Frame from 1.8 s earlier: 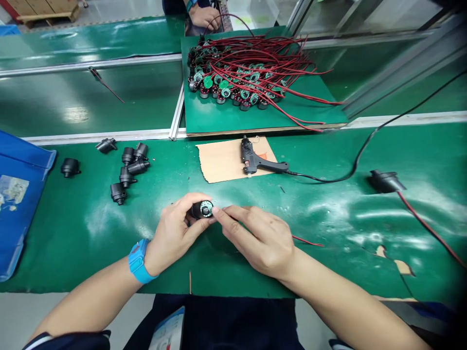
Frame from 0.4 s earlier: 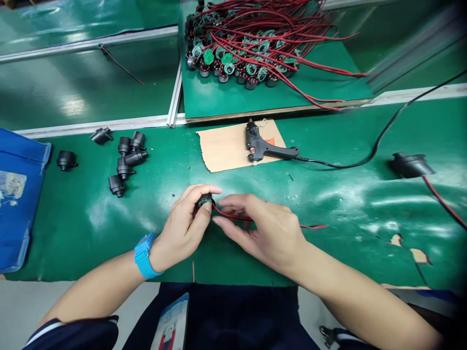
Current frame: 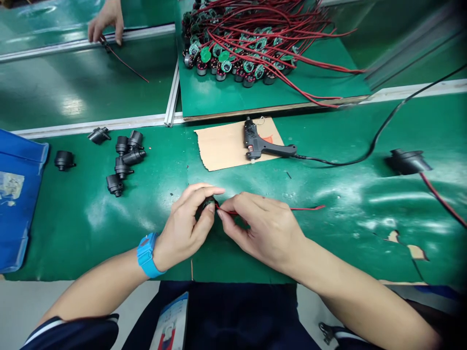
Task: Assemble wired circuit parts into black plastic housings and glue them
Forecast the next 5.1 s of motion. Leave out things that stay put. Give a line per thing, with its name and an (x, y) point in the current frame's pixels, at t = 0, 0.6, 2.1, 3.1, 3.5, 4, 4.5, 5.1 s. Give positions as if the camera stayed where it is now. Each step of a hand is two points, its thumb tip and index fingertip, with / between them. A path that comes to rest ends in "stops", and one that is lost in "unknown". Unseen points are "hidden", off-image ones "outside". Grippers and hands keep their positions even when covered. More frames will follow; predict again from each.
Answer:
black housing with wired circuit board: (208, 205) (209, 200) (392, 172) stops
black plastic housing: (115, 185) (115, 185) (198, 191) (202, 197) (189, 195) (207, 217) (214, 238) (220, 229)
circuit part with red wires: hidden hidden hidden (245, 72) outside (241, 208) (237, 240) (227, 231)
left hand: (210, 204)/(224, 191) (218, 208)/(221, 183) (193, 200)/(203, 179) (210, 206)/(210, 190) (204, 199)/(197, 191) (219, 227)/(220, 211) (227, 254)/(233, 239) (228, 249)/(238, 227)
right hand: (222, 208)/(224, 218) (226, 208)/(222, 196) (322, 135)/(330, 123) (242, 85)/(237, 84) outside (261, 215)/(244, 213) (252, 240)/(232, 250) (245, 223)/(232, 219)

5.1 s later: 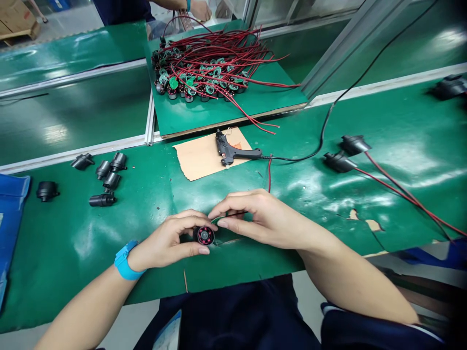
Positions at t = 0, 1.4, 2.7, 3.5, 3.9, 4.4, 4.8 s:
black hot glue gun: (231, 151) (231, 151) (255, 195) (229, 201) (227, 150) stops
black plastic housing: (203, 234) (195, 235) (163, 218) (163, 223) (159, 225) (180, 212) (181, 210)
circuit part with red wires: (207, 234) (208, 227) (181, 206) (181, 209) (178, 211) (189, 205) (186, 207)
left hand: (211, 251)/(219, 229) (207, 236)/(207, 224) (185, 211)/(177, 202) (184, 214)/(178, 205) (183, 216)/(176, 205) (193, 220)/(193, 203) (194, 216)/(195, 195)
right hand: (220, 223)/(209, 222) (193, 242)/(189, 211) (242, 212)/(253, 210) (224, 210)/(238, 203) (228, 169)/(226, 149) (202, 201)/(199, 198) (210, 212)/(192, 209)

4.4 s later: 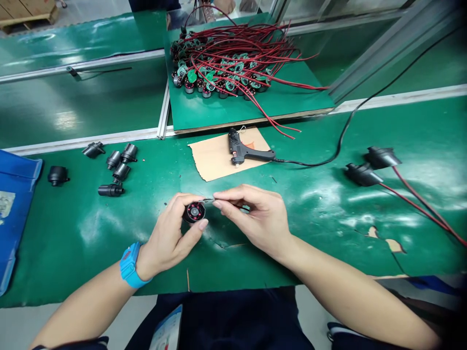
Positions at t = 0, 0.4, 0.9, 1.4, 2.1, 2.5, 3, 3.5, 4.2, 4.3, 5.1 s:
black plastic housing: (193, 211) (196, 209) (197, 213) (198, 217) (195, 216) (190, 214) (194, 218) (302, 190) (354, 171) stops
black plastic housing: (111, 190) (111, 190) (111, 190) (111, 190) (111, 190) (111, 190) (111, 190) (119, 179) (172, 200) (173, 199) (157, 190)
circuit part with red wires: (201, 204) (198, 206) (200, 211) (202, 216) (196, 214) (192, 212) (196, 216) (314, 196) hidden hidden hidden
left hand: (204, 220)/(205, 202) (204, 215)/(208, 194) (208, 224)/(215, 198) (209, 229)/(217, 201) (201, 215)/(213, 198) (197, 212)/(209, 197) (201, 218)/(214, 195) (124, 188)/(127, 176) (183, 206)/(179, 194) (185, 206)/(183, 192) (175, 193)/(172, 185)
right hand: (216, 201)/(212, 198) (223, 213)/(205, 209) (226, 220)/(211, 214) (227, 221)/(212, 217) (218, 222)/(203, 219) (211, 220)/(206, 219) (208, 226)/(204, 209) (309, 198)/(318, 191) (223, 102)/(223, 97) (213, 96)/(214, 89) (207, 95)/(205, 97)

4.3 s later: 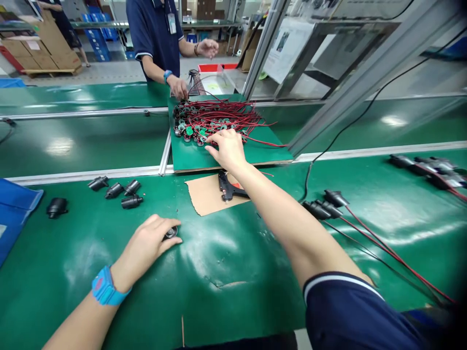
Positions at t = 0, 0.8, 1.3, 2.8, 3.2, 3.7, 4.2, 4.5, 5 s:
black plastic housing: (170, 232) (155, 223) (134, 221) (185, 253) (195, 256) (201, 274) (205, 268) (196, 253) (184, 254)
circuit part with red wires: hidden (201, 145) (157, 207) (207, 255) (212, 251) (214, 273) (208, 266) (204, 252) (196, 245)
left hand: (181, 240)/(180, 225) (174, 227)/(171, 219) (152, 209)/(153, 208) (202, 267)/(189, 243) (207, 270)/(206, 250) (210, 295)/(218, 274) (206, 286)/(216, 262) (203, 265)/(209, 247) (198, 254)/(195, 241)
right hand: (207, 147)/(207, 142) (201, 145)/(200, 146) (160, 207)/(153, 202) (203, 253)/(202, 250) (213, 249)/(213, 245) (214, 271)/(201, 267) (217, 262)/(205, 257) (210, 250)/(206, 247) (202, 254)/(207, 256)

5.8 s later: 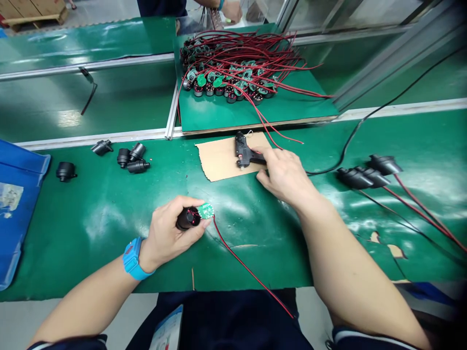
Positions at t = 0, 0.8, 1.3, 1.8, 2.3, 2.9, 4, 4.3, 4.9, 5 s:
black hot glue gun: (249, 155) (252, 196) (236, 200) (246, 167) stops
black plastic housing: (188, 218) (180, 207) (177, 209) (182, 214) (196, 219) (198, 218) (195, 224) (210, 229) hidden hidden
black plastic housing: (137, 166) (137, 166) (137, 166) (137, 166) (137, 166) (137, 166) (137, 166) (137, 166) (145, 172) (155, 175)
circuit part with red wires: (204, 211) (190, 197) (187, 198) (195, 205) (203, 213) (198, 216) (196, 226) hidden hidden hidden
left hand: (207, 217)/(201, 206) (192, 203)/(187, 192) (190, 204)/(184, 192) (198, 213)/(192, 200) (212, 224)/(204, 218) (205, 216)/(209, 226) (203, 235)/(202, 209) (230, 271)/(219, 190) (149, 178)/(145, 166) (160, 178)/(156, 165)
right hand: (261, 168)/(253, 150) (241, 211)/(255, 214) (244, 201)/(246, 198) (221, 208)/(212, 189) (224, 210)/(208, 209) (215, 226)/(207, 222) (218, 234)/(211, 214) (236, 241)/(213, 225) (345, 185)/(365, 175) (321, 163)/(331, 156)

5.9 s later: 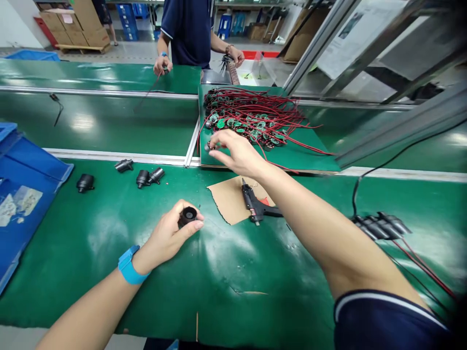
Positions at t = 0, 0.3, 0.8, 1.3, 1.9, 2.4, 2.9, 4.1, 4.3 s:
black hot glue gun: (255, 205) (255, 205) (255, 205) (255, 205) (255, 205) (255, 205) (255, 205) (261, 206) (303, 231)
black plastic housing: (188, 217) (201, 240) (247, 310) (247, 308) (242, 287) (235, 273) (238, 281) (212, 262) (206, 256)
circuit part with red wires: (210, 147) (242, 214) (256, 297) (251, 299) (237, 277) (234, 269) (238, 270) (218, 251) (215, 244)
left hand: (202, 221)/(199, 216) (213, 248)/(214, 237) (241, 309)/(246, 291) (246, 339)/(253, 314) (239, 305)/(249, 276) (227, 279)/(235, 269) (233, 278)/(239, 262) (224, 259)/(218, 243) (220, 250)/(214, 236)
right hand: (211, 152)/(209, 148) (270, 231)/(241, 223) (271, 307)/(253, 303) (267, 297)/(250, 278) (260, 284)/(242, 263) (237, 281)/(231, 254) (237, 288)/(233, 252) (274, 214)/(267, 199) (282, 238)/(290, 243)

